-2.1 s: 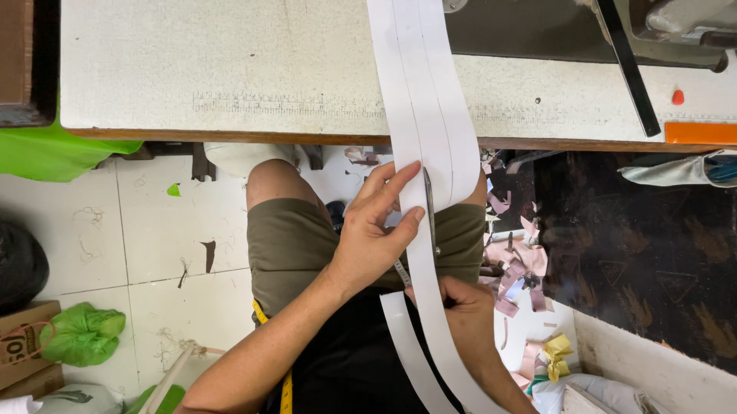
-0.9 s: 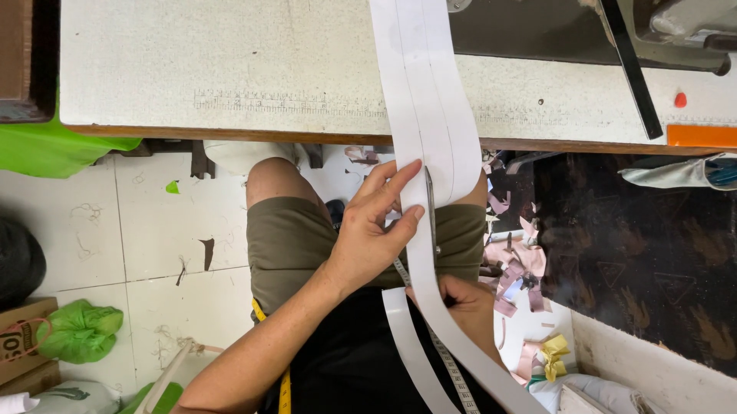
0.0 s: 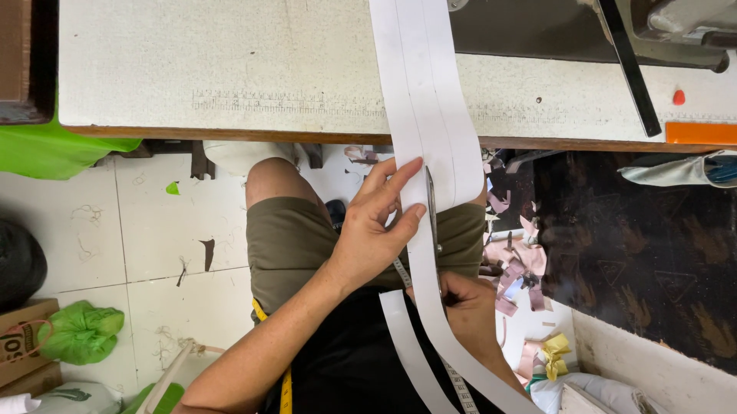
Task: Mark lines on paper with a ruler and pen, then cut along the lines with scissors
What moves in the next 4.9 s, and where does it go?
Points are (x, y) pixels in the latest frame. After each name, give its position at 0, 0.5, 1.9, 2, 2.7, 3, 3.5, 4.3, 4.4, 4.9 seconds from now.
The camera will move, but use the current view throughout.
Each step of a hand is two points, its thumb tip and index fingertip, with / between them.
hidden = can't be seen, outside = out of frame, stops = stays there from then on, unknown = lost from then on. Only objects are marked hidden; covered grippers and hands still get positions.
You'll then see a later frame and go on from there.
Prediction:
left hand: (418, 207)/(419, 163) (411, 183)/(415, 155) (412, 185)/(410, 143) (414, 195)/(412, 145) (413, 202)/(413, 153) (413, 188)/(412, 151) (419, 205)/(416, 151) (413, 179)/(413, 144) (413, 178)/(412, 137) (418, 200)/(415, 147)
right hand: (407, 292)/(432, 311) (406, 297)/(424, 311) (406, 296)/(417, 299) (408, 295)/(416, 292) (408, 288)/(438, 308) (408, 288)/(430, 308) (408, 285)/(436, 300) (410, 285)/(448, 308) (410, 287)/(448, 308) (410, 282)/(438, 303)

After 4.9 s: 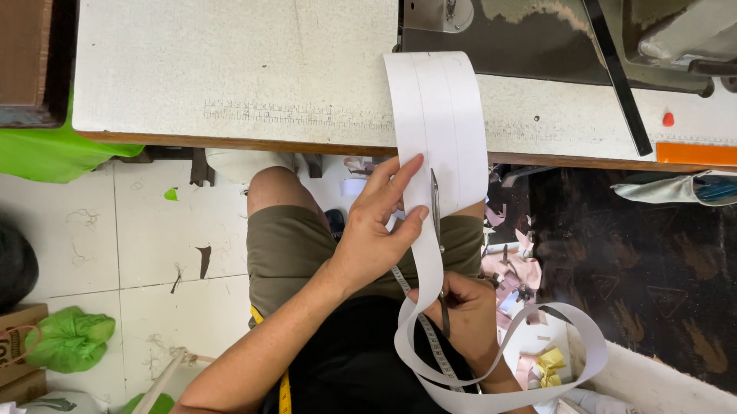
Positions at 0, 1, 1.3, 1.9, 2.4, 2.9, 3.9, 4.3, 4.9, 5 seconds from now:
white lined paper sheet: (442, 147) (449, 157) (450, 158) (442, 156) (453, 168) stops
left hand: (421, 211)/(419, 159) (423, 209)/(427, 155) (424, 210)/(427, 156) (418, 186)/(421, 156) (426, 214)/(427, 162) (424, 216)/(426, 165) (423, 213)/(425, 163) (421, 189)/(419, 149) (425, 206)/(423, 154) (424, 206)/(423, 155)
right hand: (411, 292)/(439, 312) (412, 297)/(434, 309) (413, 295)/(425, 305) (411, 294)/(452, 319) (411, 297)/(437, 313) (413, 295)/(451, 320) (411, 298)/(436, 313) (410, 297)/(445, 317) (410, 298)/(427, 306) (410, 298)/(432, 310)

